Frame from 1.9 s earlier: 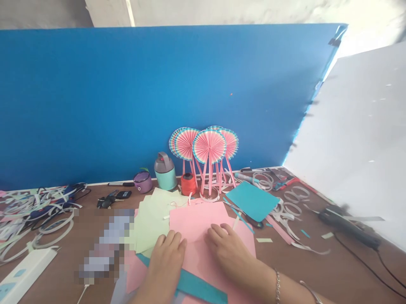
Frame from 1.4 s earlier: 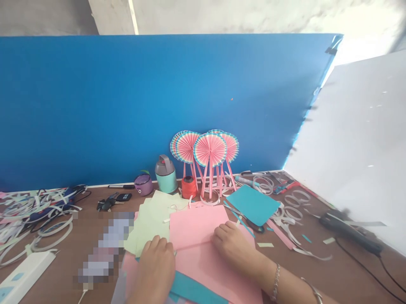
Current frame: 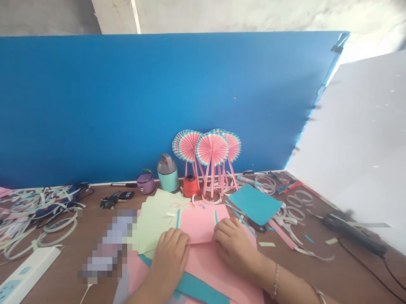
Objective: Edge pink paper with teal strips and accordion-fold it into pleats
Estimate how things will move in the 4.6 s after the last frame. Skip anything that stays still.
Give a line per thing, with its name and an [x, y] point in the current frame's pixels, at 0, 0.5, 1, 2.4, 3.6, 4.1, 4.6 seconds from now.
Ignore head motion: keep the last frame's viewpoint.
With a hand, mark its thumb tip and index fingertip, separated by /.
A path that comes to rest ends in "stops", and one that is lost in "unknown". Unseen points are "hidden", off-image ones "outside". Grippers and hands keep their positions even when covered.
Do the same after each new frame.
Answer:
left hand: [184, 244]/[191, 245] [182, 242]/[188, 247] [182, 236]/[184, 244] [181, 238]/[182, 244] [171, 254]/[183, 251] [177, 245]/[185, 251] unknown
right hand: [219, 238]/[218, 245] [223, 236]/[216, 241] [227, 232]/[225, 239] [227, 233]/[225, 237] [224, 246]/[221, 251] [224, 236]/[217, 240] [216, 269]/[201, 266]

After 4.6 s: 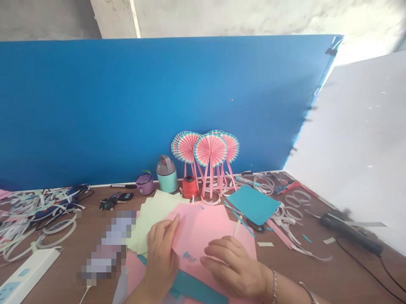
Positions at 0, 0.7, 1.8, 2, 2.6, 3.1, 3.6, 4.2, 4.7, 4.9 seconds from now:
right hand: [215, 269]/[200, 266] [220, 237]/[216, 243] [225, 240]/[220, 244] [224, 237]/[218, 241] [224, 234]/[221, 239] [222, 232]/[220, 236] [222, 232]/[220, 235] [224, 232]/[220, 234] [213, 242]/[210, 245] [222, 240]/[221, 245]

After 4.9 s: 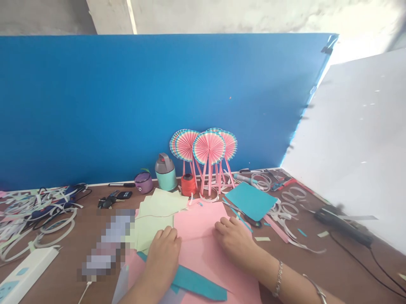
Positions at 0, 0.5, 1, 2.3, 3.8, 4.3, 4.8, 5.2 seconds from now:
pleated pink paper with teal edges: [197, 227] [193, 221] [189, 222] [197, 229] [197, 228] [197, 225] [172, 220] [190, 233]
left hand: [169, 245]/[179, 251] [182, 237]/[183, 246] [173, 235]/[182, 216] [177, 235]/[180, 241] [181, 244]/[196, 238] [162, 236]/[175, 229] [177, 231]/[180, 247] [179, 242]/[193, 224]
right hand: [220, 236]/[220, 241] [220, 234]/[208, 232] [214, 255]/[202, 250] [223, 232]/[222, 240] [211, 241]/[208, 244] [223, 233]/[216, 237] [217, 245]/[201, 243] [209, 259]/[199, 256]

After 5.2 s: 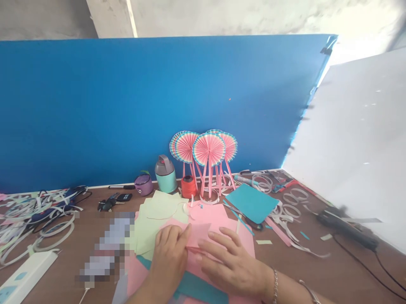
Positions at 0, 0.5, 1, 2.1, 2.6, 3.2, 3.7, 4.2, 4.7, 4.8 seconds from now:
pleated pink paper with teal edges: [190, 236] [197, 235] [197, 235] [197, 230] [197, 229] [197, 229] [199, 233] stops
left hand: [179, 245]/[193, 227] [185, 246]/[185, 253] [176, 243]/[180, 247] [177, 237]/[180, 244] [176, 237]/[179, 244] [177, 236]/[179, 243] [181, 242]/[181, 250] [180, 241]/[178, 250] [179, 238]/[176, 247] [179, 238]/[176, 246]
right hand: [210, 263]/[199, 260] [222, 242]/[217, 247] [224, 236]/[219, 239] [221, 227]/[220, 232] [218, 225]/[217, 229] [219, 225]/[218, 231] [220, 234]/[223, 238] [221, 234]/[221, 239] [225, 234]/[221, 238] [225, 234]/[223, 239]

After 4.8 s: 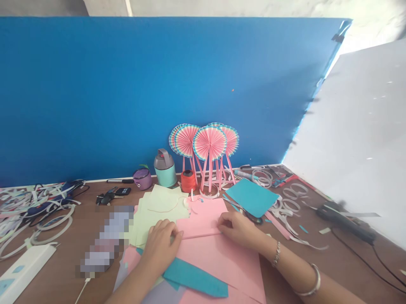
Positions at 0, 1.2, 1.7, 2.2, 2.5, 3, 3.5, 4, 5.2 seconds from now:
pleated pink paper with teal edges: [199, 228] [201, 227] [200, 228] [197, 216] [184, 222] [197, 229] stops
left hand: [179, 231]/[175, 240] [178, 237]/[199, 229] [177, 237]/[191, 238] [165, 230]/[174, 235] [189, 234]/[191, 239] [187, 238]/[198, 229] [183, 239]/[188, 244] [177, 234]/[180, 240] [174, 234]/[177, 240]
right hand: [225, 228]/[223, 232] [224, 225]/[219, 227] [220, 235]/[219, 239] [223, 228]/[214, 230] [215, 239]/[202, 238] [213, 239]/[205, 238] [219, 231]/[211, 234] [221, 225]/[221, 232] [221, 224]/[220, 228]

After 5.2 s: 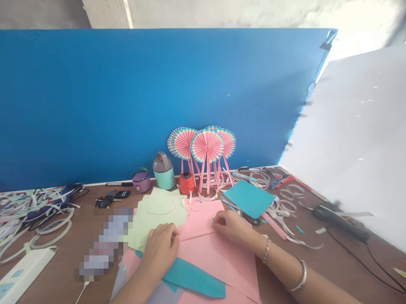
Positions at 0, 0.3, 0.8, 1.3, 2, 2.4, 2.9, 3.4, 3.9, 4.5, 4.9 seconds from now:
pleated pink paper with teal edges: [195, 231] [195, 231] [195, 230] [196, 230] [195, 229] [184, 227] [190, 230] [197, 236] [197, 237] [196, 234] [195, 234]
left hand: [173, 236]/[176, 242] [173, 236]/[176, 241] [173, 235]/[177, 234] [177, 244]/[194, 240] [166, 244]/[179, 241] [191, 241]/[193, 242] [176, 238]/[187, 219] [185, 240]/[191, 244] [180, 241]/[185, 247] [174, 235]/[174, 245] [174, 234]/[174, 244]
right hand: [219, 225]/[218, 229] [219, 225]/[218, 229] [220, 226]/[219, 230] [219, 226]/[216, 230] [220, 230]/[220, 236] [214, 236]/[203, 237] [212, 259]/[200, 260] [214, 241]/[209, 241] [215, 236]/[207, 240] [218, 230]/[215, 234] [215, 228]/[216, 231]

